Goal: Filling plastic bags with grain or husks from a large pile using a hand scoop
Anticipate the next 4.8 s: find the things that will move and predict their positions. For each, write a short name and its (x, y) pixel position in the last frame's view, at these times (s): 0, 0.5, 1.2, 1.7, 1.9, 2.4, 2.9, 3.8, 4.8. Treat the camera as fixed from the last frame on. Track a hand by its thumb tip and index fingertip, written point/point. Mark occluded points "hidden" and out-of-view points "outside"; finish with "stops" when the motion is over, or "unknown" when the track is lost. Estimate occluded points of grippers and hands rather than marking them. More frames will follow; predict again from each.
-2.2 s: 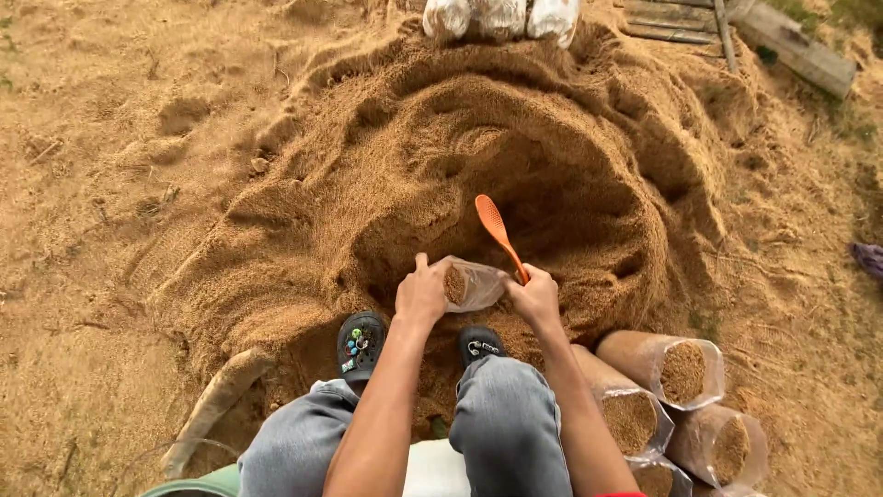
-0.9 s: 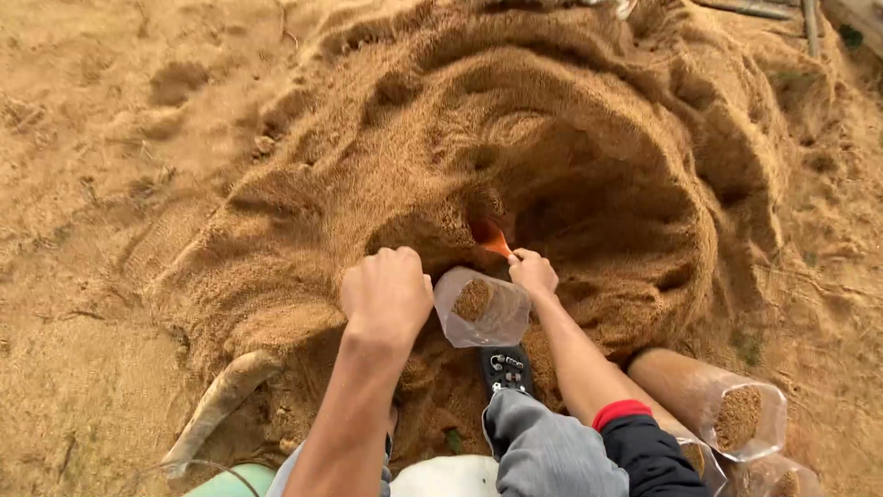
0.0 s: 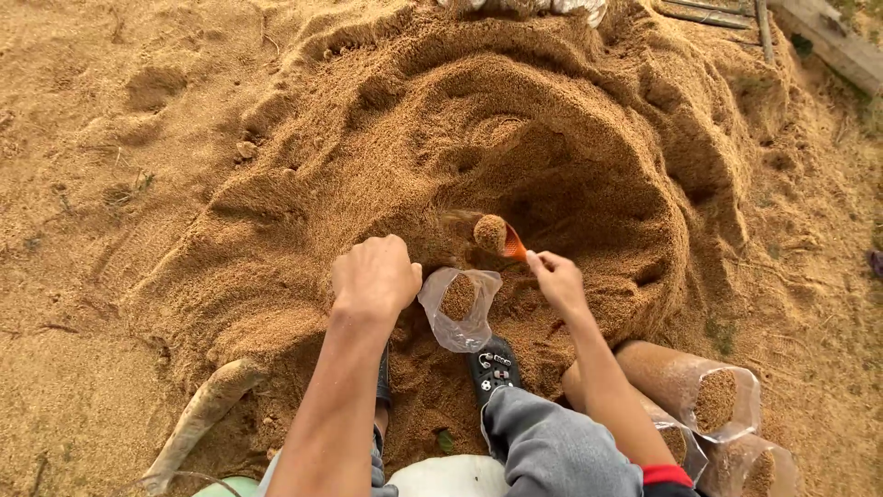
orange plastic scoop: (508, 244) (490, 276) (498, 265) (474, 263) (481, 252) (519, 271) (525, 307) (488, 290) (487, 310)
left hand: (411, 275)/(395, 280) (423, 282)/(406, 278) (408, 271)/(391, 279) (410, 279)/(391, 283) (414, 275)/(399, 278) (430, 300)/(429, 303) (435, 287)/(432, 293) (453, 283)/(477, 271) (417, 273)/(439, 265)
right hand: (528, 256)/(525, 269) (528, 290)/(528, 285) (520, 285)/(514, 272) (487, 279)/(484, 276) (502, 266)/(497, 266) (543, 279)/(537, 284) (554, 322)/(545, 323) (535, 299)/(510, 290) (508, 315)/(506, 315)

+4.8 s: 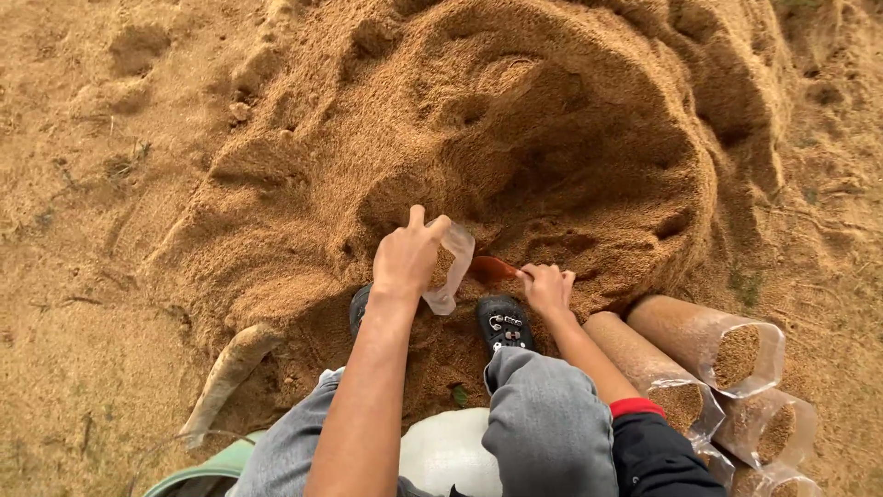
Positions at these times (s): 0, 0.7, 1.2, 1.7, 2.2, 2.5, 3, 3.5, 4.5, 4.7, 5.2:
orange plastic scoop: (498, 271) (462, 297) (537, 280) (497, 264) (481, 243) (553, 233) (608, 238) (664, 225) (535, 181) (581, 133) (536, 185)
clear plastic bag of grain: (451, 266) (433, 263) (455, 258) (450, 264) (461, 258) (452, 253) (565, 276) (626, 312) (485, 233) (478, 233) (488, 225)
left hand: (420, 238)/(443, 229) (406, 253)/(423, 210) (436, 250)/(470, 232) (456, 291)/(469, 227) (459, 285)/(475, 219) (455, 271)/(460, 201) (557, 282)/(560, 227) (567, 309)/(625, 246) (457, 233)/(481, 186) (458, 237)/(478, 185) (453, 219)/(464, 212)
right hand: (520, 275)/(518, 274) (472, 288)/(478, 292) (558, 281)/(559, 294) (521, 254)/(535, 278) (522, 250)/(508, 249) (591, 275)/(585, 265) (592, 279)/(606, 276) (646, 255)/(638, 255) (556, 207)/(545, 213) (588, 171)/(580, 164) (540, 219)/(537, 210)

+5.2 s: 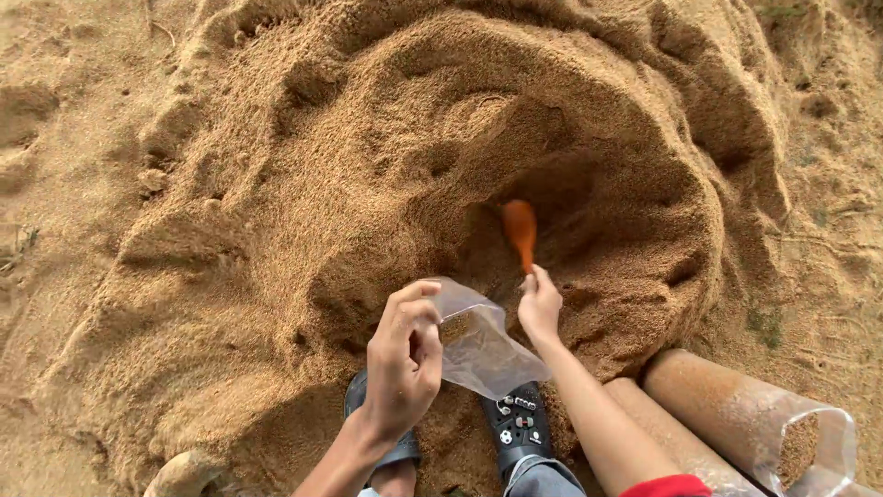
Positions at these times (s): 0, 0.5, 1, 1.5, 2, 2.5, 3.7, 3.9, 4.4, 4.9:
orange plastic scoop: (523, 237) (474, 254) (522, 232) (502, 272) (545, 179) (500, 233) (513, 271) (496, 274) (523, 203) (484, 265)
clear plastic bag of grain: (476, 341) (460, 347) (453, 293) (460, 285) (440, 312) (464, 327) (454, 314) (449, 307) (460, 333) (458, 334)
left hand: (427, 330)/(441, 321) (420, 325)/(453, 282) (418, 283)/(447, 224) (436, 286)/(461, 224) (406, 311)/(438, 263) (419, 310)/(473, 286) (435, 297)/(457, 263) (426, 292)/(473, 242) (431, 312)/(472, 284) (426, 309)/(450, 310)
right hand: (532, 277)/(528, 265) (494, 269)/(486, 278) (545, 242)/(544, 271) (538, 301)/(547, 279) (563, 232)/(557, 207) (510, 266)/(502, 259) (546, 280)/(546, 281) (542, 279)/(533, 266) (530, 252)/(529, 225) (495, 290)/(487, 284)

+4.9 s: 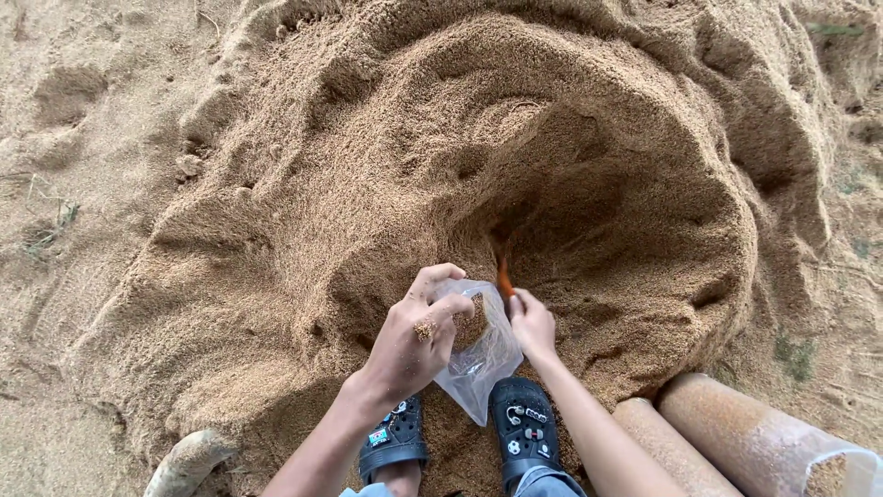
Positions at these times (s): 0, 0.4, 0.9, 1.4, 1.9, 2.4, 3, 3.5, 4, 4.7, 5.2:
orange plastic scoop: (505, 273) (515, 256) (541, 280) (517, 290) (558, 219) (510, 257) (528, 243) (514, 287) (536, 216) (487, 264) (537, 246)
clear plastic bag of grain: (477, 342) (485, 331) (479, 322) (475, 307) (475, 338) (467, 346) (483, 318) (482, 313) (479, 326) (471, 323) (476, 310)
left hand: (447, 315)/(471, 318) (446, 293)/(481, 283) (454, 278)/(491, 250) (450, 275)/(483, 251) (441, 301)/(447, 298) (440, 349)/(412, 371) (446, 300)/(425, 333) (437, 272)/(435, 303) (442, 301)/(426, 345) (442, 298)/(423, 341) (437, 273)/(425, 316)
right hand: (514, 299)/(506, 293) (536, 276)/(527, 284) (573, 290)/(568, 314) (573, 316)/(561, 289) (556, 266)/(566, 240) (525, 300)/(522, 281) (552, 265)/(545, 267) (565, 297)/(566, 289) (543, 262)/(544, 237) (499, 298)/(494, 292) (563, 263)/(554, 275)

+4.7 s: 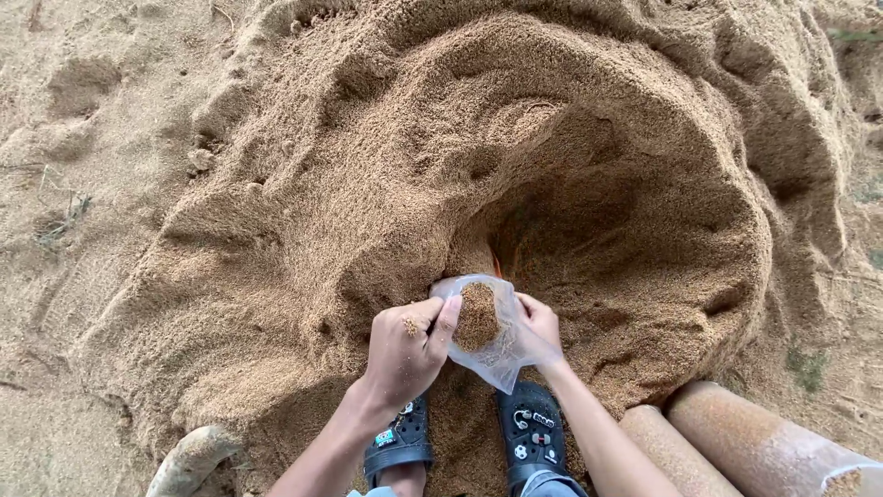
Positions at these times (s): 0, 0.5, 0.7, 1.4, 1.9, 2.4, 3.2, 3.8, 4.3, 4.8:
orange plastic scoop: (497, 266) (552, 250) (546, 283) (602, 194) (488, 263) (503, 266) (536, 293) (599, 225) (522, 242) (526, 250)
clear plastic bag of grain: (484, 327) (491, 314) (494, 318) (486, 324) (484, 347) (488, 331) (495, 312) (486, 321) (487, 328) (493, 315)
left hand: (455, 301)/(436, 345) (452, 276)/(438, 319) (450, 274)/(441, 315) (445, 305)/(430, 346) (461, 341)/(435, 373) (451, 314)/(432, 354) (451, 282)/(440, 322) (447, 299)/(426, 342) (452, 305)/(431, 345) (444, 282)/(434, 333)
right hand: (508, 301)/(503, 296) (578, 268)/(568, 279) (581, 299)/(575, 308) (609, 257)/(612, 225) (509, 303)/(504, 302) (522, 291)/(513, 298) (577, 319)/(573, 300) (589, 266)/(601, 245) (528, 279)/(529, 271) (556, 268)/(545, 293)

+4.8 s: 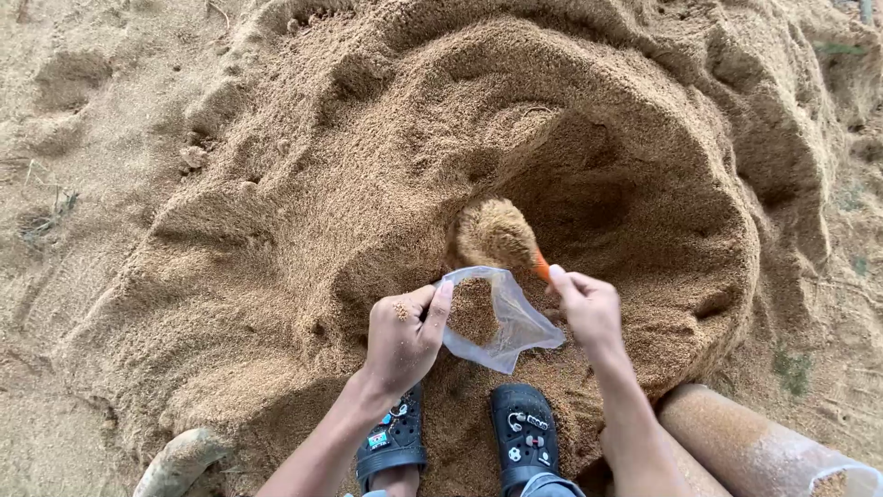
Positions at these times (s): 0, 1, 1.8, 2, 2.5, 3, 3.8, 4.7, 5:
orange plastic scoop: (524, 253) (558, 235) (520, 253) (547, 254) (509, 310) (707, 182) (591, 243) (610, 244) (548, 264)
clear plastic bag of grain: (493, 318) (486, 323) (482, 328) (481, 328) (486, 326) (477, 348) stops
left hand: (444, 284)/(434, 334) (444, 288)/(435, 337) (440, 296)/(427, 341) (437, 294)/(429, 339) (446, 301)/(434, 338) (452, 340)/(432, 342) (518, 436)/(502, 386) (497, 420)/(513, 405) (505, 426)/(514, 414)
right hand: (554, 271)/(542, 296) (565, 276)/(566, 259) (545, 280)/(531, 294) (581, 284)/(566, 295) (563, 340)/(557, 318) (701, 255)/(709, 235) (603, 277)/(606, 262) (596, 283)/(592, 271) (561, 294)/(554, 285)

